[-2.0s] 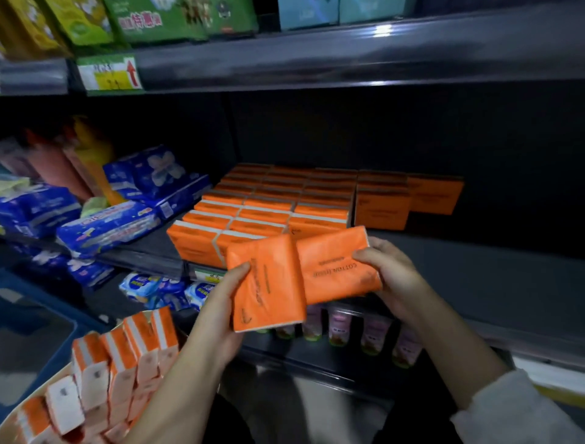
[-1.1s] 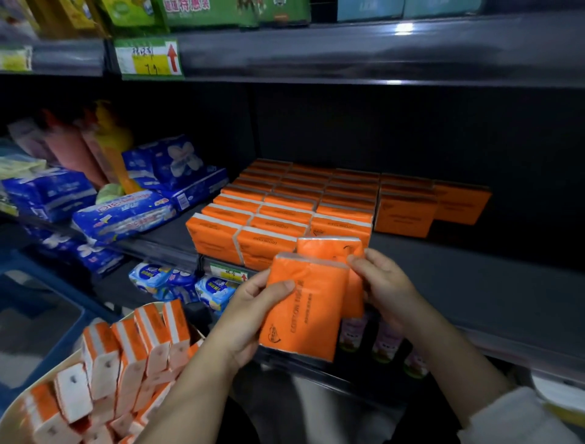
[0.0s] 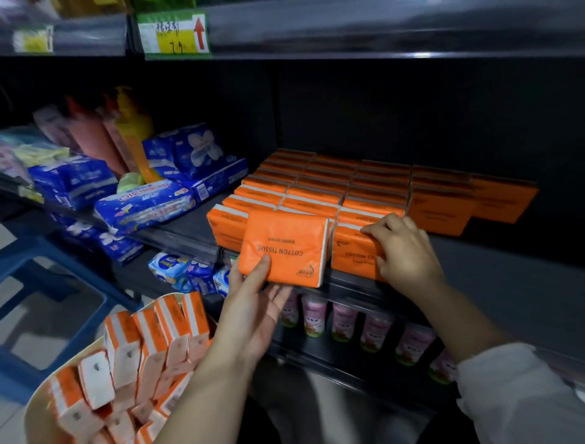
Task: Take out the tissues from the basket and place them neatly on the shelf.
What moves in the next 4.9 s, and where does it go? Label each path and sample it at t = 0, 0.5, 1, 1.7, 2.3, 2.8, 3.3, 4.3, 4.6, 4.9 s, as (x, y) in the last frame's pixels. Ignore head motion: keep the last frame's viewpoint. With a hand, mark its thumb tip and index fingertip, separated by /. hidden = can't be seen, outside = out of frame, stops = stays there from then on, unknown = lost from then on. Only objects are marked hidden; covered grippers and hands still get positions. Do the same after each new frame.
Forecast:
orange tissue pack: (360, 251) (368, 237) stops
orange tissue pack: (284, 248) (341, 296) (381, 273) (363, 257) (358, 260) (359, 265) stops
orange tissue pack: (122, 347) (122, 347) (122, 347) (122, 347) (122, 347) (122, 347) (122, 347) (110, 331) (77, 330) (142, 308)
left hand: (269, 256)/(262, 241) (342, 296)/(327, 266) (314, 262)/(299, 242) (333, 260)/(311, 232) (328, 267)/(313, 232) (307, 268)/(294, 230) outside/(86, 418) (123, 339)/(115, 342) (64, 340)/(60, 331) (88, 338)/(110, 325)
right hand: (382, 253)/(362, 222) (351, 257)/(351, 218) (396, 288)/(411, 265) (376, 267)/(398, 259) (370, 268)/(391, 259) (378, 269)/(413, 249) (235, 322)/(242, 288) (156, 336)/(171, 301) (121, 318)/(154, 308) (142, 319)/(148, 314)

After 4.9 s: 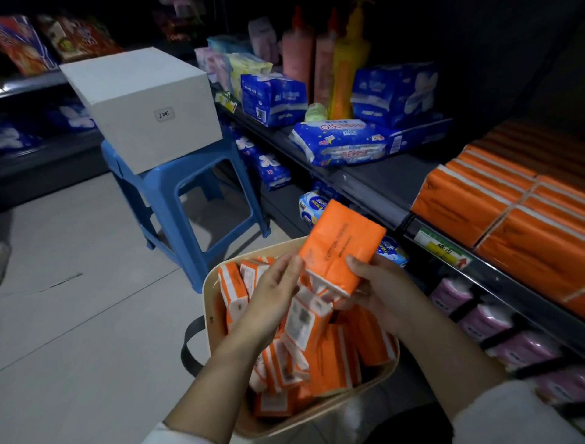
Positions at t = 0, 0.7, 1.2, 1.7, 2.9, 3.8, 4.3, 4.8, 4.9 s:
orange tissue pack: (341, 247) (365, 251) (368, 252) (475, 284) outside outside outside outside outside
orange tissue pack: (306, 320) (322, 326) (326, 311) (425, 270) outside outside outside outside outside
left hand: (302, 256)/(313, 251) (337, 342)/(316, 300) (301, 289)/(317, 286) (446, 307)/(428, 274) outside outside outside outside outside
right hand: (342, 259)/(338, 254) (360, 256)/(371, 250) (364, 263)/(369, 257) (482, 322)/(502, 259) outside outside outside outside outside

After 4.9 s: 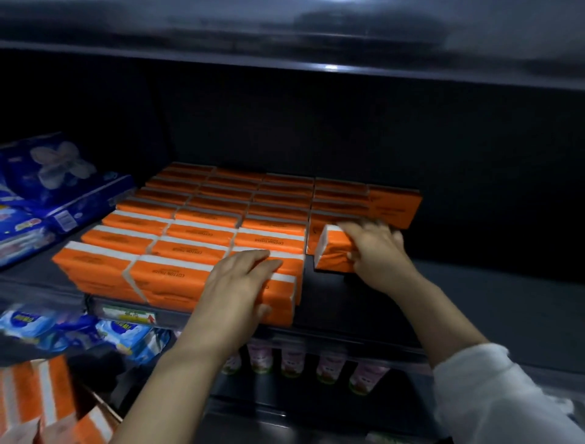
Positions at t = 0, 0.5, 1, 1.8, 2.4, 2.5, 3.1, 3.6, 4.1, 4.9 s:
orange tissue pack: hidden hidden hidden hidden (53, 404) (53, 404) (53, 404) (53, 400) (63, 396) (7, 346)
left hand: (265, 315)/(278, 260) (265, 307)/(280, 254) (263, 316)/(277, 257) outside outside outside (1, 432)/outside (14, 380)/outside (22, 394)/outside outside
right hand: (351, 248)/(335, 216) (330, 247)/(323, 218) (331, 239)/(330, 204) (64, 406)/(68, 331) outside outside/(6, 404) (44, 407)/(70, 352) (47, 418)/(91, 373) (66, 406)/(85, 387) (19, 384)/(30, 349)

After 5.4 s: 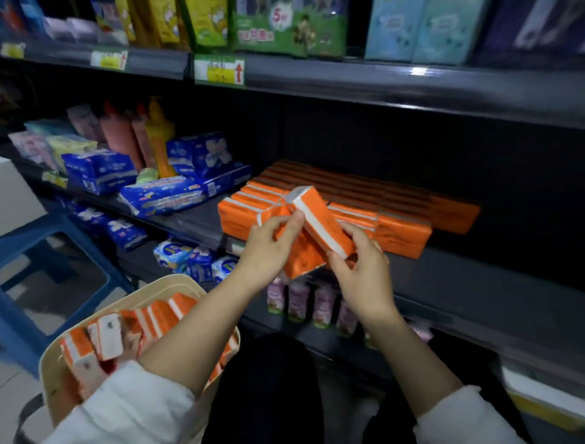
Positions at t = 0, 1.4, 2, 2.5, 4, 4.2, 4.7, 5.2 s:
orange tissue pack: (291, 245) (362, 265) (352, 242) (346, 243) (397, 258) (397, 259) (389, 252) (389, 252)
orange tissue pack: (320, 222) (421, 286) (414, 247) (398, 246) (403, 233) stops
left hand: (307, 210)/(305, 226) (375, 274)/(375, 258) (349, 242)/(351, 224) (344, 242)/(344, 222) (342, 269)/(344, 236) (341, 270)/(344, 236) (246, 283)/(246, 269) (80, 346)/(67, 323)
right hand: (331, 250)/(332, 221) (431, 279)/(430, 256) (427, 250)/(441, 243) (409, 253)/(423, 249) (412, 258)/(424, 253) (412, 261)/(430, 252) (322, 263)/(323, 247) (162, 308)/(161, 284)

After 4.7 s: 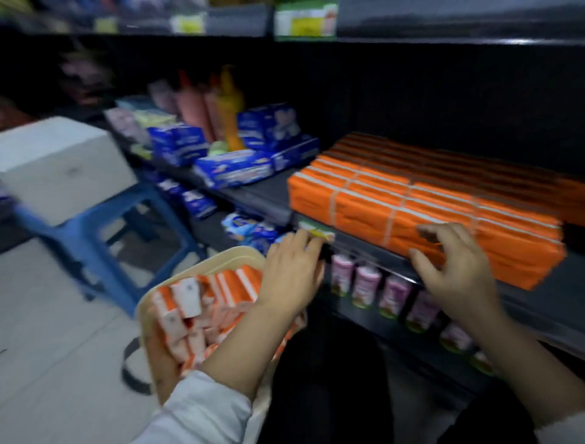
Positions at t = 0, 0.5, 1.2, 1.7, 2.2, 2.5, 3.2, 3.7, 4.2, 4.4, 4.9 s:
orange tissue pack: (186, 297) (186, 297) (187, 292) (249, 255) (298, 234) (297, 236) (300, 239) (417, 226) (545, 278) (529, 266) (500, 260)
orange tissue pack: hidden (276, 311) (276, 311) (276, 311) (281, 306) (275, 314) (257, 271) (347, 253) (443, 287) (440, 281) (432, 280)
left hand: (320, 266)/(319, 250) (165, 305)/(155, 283) (189, 286)/(183, 274) (231, 251)/(228, 225) (293, 298)/(269, 282) (279, 308)/(268, 292) (251, 263)/(241, 247) (334, 233)/(322, 217) (424, 259)/(417, 246) (422, 254)/(415, 242) (416, 253)/(408, 240)
right hand: (412, 252)/(414, 234) (236, 280)/(235, 257) (251, 278)/(258, 255) (256, 255)/(262, 243) (298, 231)/(314, 224) (298, 232)/(315, 225) (304, 242)/(319, 233) (421, 243)/(448, 229) (554, 291)/outside (537, 279)/(569, 268) (516, 275)/(545, 249)

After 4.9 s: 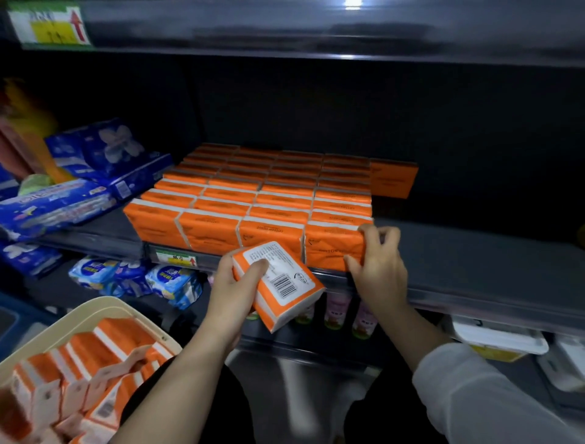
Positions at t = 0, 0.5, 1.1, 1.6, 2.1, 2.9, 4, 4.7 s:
orange tissue pack: (278, 284) (278, 282) (304, 278) (305, 299) (377, 266) (410, 217) (394, 187) hidden
left hand: (262, 261)/(255, 249) (258, 258)/(257, 254) (261, 254)/(269, 252) (297, 289)/(295, 263) (341, 238)/(337, 224) (346, 210)/(337, 189) (346, 199)/(333, 194) (72, 388)/(61, 363)
right hand: (348, 255)/(362, 228) (351, 271)/(344, 229) (318, 268)/(314, 250) (311, 277)/(317, 250) (392, 250)/(391, 235) (425, 223)/(432, 212) (424, 196)/(427, 193) (212, 284)/(211, 256)

